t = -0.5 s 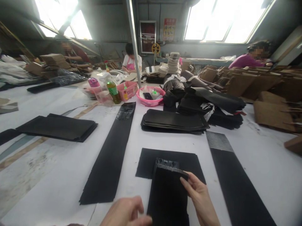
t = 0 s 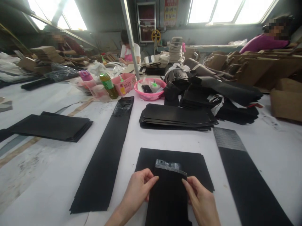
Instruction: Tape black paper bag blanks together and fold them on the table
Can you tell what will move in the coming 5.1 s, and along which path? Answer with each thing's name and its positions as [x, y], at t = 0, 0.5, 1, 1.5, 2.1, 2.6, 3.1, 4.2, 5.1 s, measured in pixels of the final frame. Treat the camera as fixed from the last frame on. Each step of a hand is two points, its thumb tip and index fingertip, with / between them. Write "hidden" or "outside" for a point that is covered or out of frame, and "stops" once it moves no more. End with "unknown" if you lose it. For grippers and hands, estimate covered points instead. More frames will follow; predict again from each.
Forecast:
left hand: [158, 176]/[152, 185] [156, 170]/[152, 181] [157, 170]/[152, 181] [158, 171]/[152, 182] [157, 171]/[152, 182] [157, 169]/[152, 181] [157, 170]/[152, 181] [157, 170]/[152, 181] [155, 171]/[152, 179]
right hand: [183, 181]/[184, 187] [182, 176]/[184, 185] [181, 174]/[184, 182] [182, 173]/[185, 182] [181, 174]/[185, 183] [181, 173]/[185, 183] [181, 174]/[185, 183] [182, 174]/[185, 182] [182, 175]/[185, 178]

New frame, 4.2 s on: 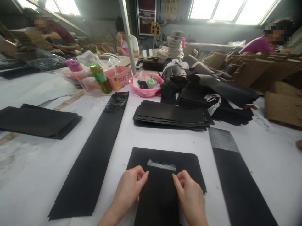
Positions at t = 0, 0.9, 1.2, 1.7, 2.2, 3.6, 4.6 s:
stack of black paper bag blanks: [159, 200] [158, 208] [158, 211] [159, 213] [158, 214] [157, 215] [158, 211]
left hand: [149, 171]/[143, 182] [146, 172]/[143, 180] [146, 173]/[143, 178] [153, 179]/[160, 171] [152, 179]/[161, 171] [154, 171]/[161, 168] [156, 172]/[162, 166]
right hand: [175, 175]/[177, 184] [175, 176]/[178, 179] [175, 176]/[175, 177] [178, 176]/[176, 175] [178, 177]/[176, 179] [166, 169]/[164, 169] [167, 169]/[163, 169]

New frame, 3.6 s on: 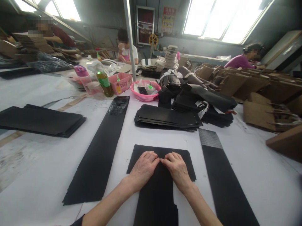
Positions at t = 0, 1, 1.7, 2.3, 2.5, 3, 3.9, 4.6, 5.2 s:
stack of black paper bag blanks: [157, 197] [157, 193] [157, 195] [158, 196] [158, 195] [159, 195] [157, 195] [156, 191] [156, 189]
short glossy black tape strip: [159, 159] [160, 160] [161, 161] [164, 162] [165, 162] [166, 162] [156, 160] stops
left hand: [154, 163]/[160, 160] [155, 164]/[160, 159] [156, 165]/[162, 159] [159, 164]/[166, 160] [160, 165]/[167, 160] [160, 166]/[168, 161] [151, 161]/[154, 159] [149, 160]/[152, 160] [148, 161]/[152, 159]
right hand: [163, 161]/[162, 162] [164, 161]/[161, 161] [168, 162]/[164, 162] [171, 163]/[168, 163] [171, 164]/[169, 163] [175, 165]/[171, 164] [161, 164]/[157, 159] [162, 163]/[156, 158] [162, 164]/[154, 159]

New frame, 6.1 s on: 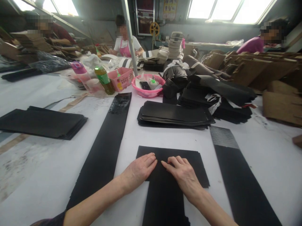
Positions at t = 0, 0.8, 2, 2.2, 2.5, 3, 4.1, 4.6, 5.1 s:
stack of black paper bag blanks: [165, 198] [166, 200] outside outside outside outside outside [244, 206] [229, 153]
left hand: [151, 165]/[158, 162] [150, 166]/[156, 162] [164, 190]/[168, 196] [161, 189]/[165, 197] [154, 184]/[155, 189] [158, 193]/[163, 199] [179, 196]/[180, 198] outside/[163, 155] [155, 200]/[160, 176]
right hand: [170, 168]/[162, 162] [176, 168]/[175, 165] [184, 189]/[174, 190] [194, 191]/[183, 189] [215, 185]/[207, 180] [177, 191]/[168, 195] [211, 200]/[199, 181] unknown

